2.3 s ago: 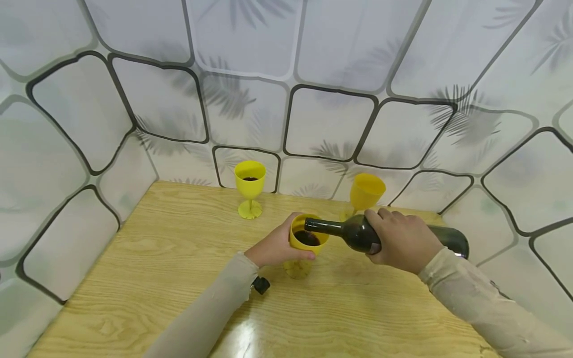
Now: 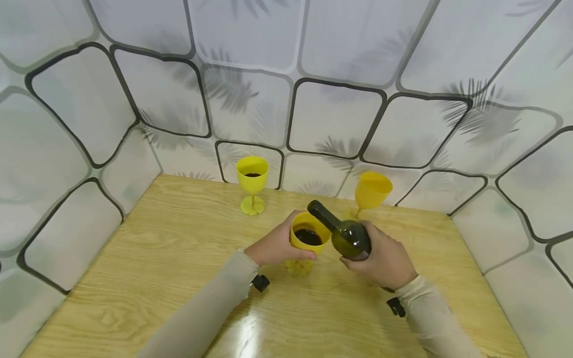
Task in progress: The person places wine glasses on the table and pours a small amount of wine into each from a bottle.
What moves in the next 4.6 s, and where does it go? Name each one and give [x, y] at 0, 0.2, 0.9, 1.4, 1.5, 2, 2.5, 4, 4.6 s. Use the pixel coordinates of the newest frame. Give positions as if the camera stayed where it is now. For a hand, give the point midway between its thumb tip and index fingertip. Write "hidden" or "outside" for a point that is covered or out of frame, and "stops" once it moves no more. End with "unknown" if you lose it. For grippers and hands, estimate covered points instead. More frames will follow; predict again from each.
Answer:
dark green wine bottle: [356, 245] [354, 244] [373, 240] [379, 241] [381, 241] [385, 241] [389, 240] [407, 240] [411, 237]
right hand: [348, 242] [345, 240] [365, 233] [372, 232] [373, 233] [379, 234] [382, 233] [402, 231] [405, 229]

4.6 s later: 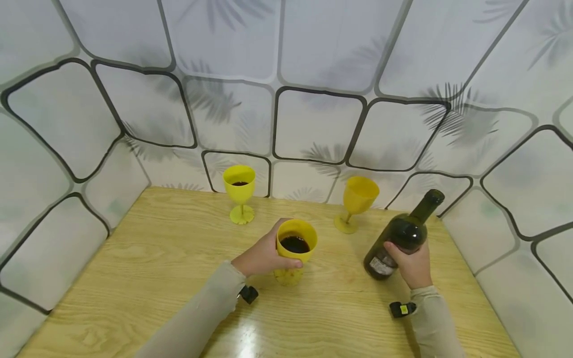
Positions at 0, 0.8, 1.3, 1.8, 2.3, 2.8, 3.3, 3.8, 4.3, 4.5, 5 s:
golden yellow plastic wine glass: [295, 250] [295, 249] [300, 241] [308, 217] [305, 199] [306, 194] stops
left hand: [301, 243] [302, 241] [308, 232] [313, 207] [307, 190] [307, 184] [305, 181] [300, 190] [338, 219] [345, 207] [358, 195]
right hand: [393, 232] [402, 229] [405, 228] stops

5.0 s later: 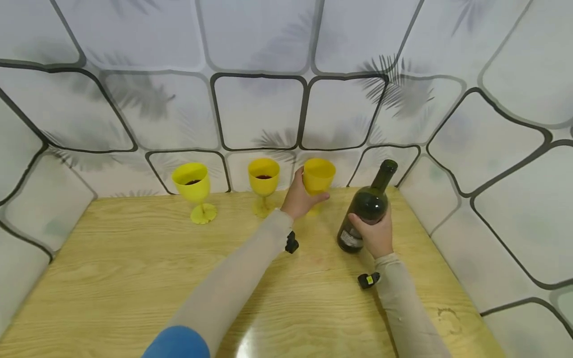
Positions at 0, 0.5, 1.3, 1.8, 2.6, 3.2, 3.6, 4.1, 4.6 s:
dark green wine bottle: [365, 211] [365, 210] [365, 210] [366, 211] [366, 211] [363, 212] [362, 213] [337, 217] [334, 217]
golden yellow plastic wine glass: [317, 183] [316, 186] [303, 208] [270, 226] [254, 236] [254, 237] [249, 238] stops
left hand: [316, 179] [316, 181] [302, 203] [269, 221] [250, 233] [257, 227] [255, 233] stops
right hand: [363, 203] [363, 203] [363, 203] [363, 204] [364, 204] [360, 204] [357, 206] [329, 212] [326, 213]

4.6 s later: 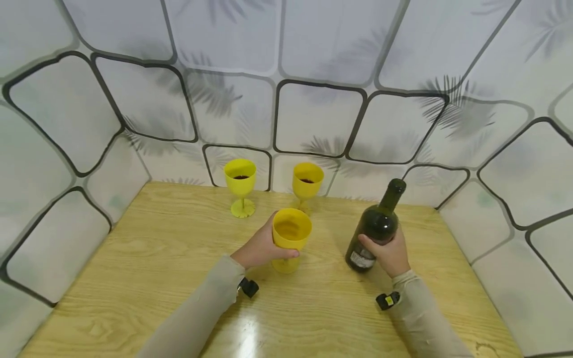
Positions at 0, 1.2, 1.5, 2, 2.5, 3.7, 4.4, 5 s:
dark green wine bottle: [375, 229] [368, 225] [369, 226] [367, 218] [368, 213] [367, 210] [366, 217] [368, 217]
right hand: [368, 224] [356, 225] [356, 226] [354, 219] [356, 215] [355, 215] [354, 221] [355, 222]

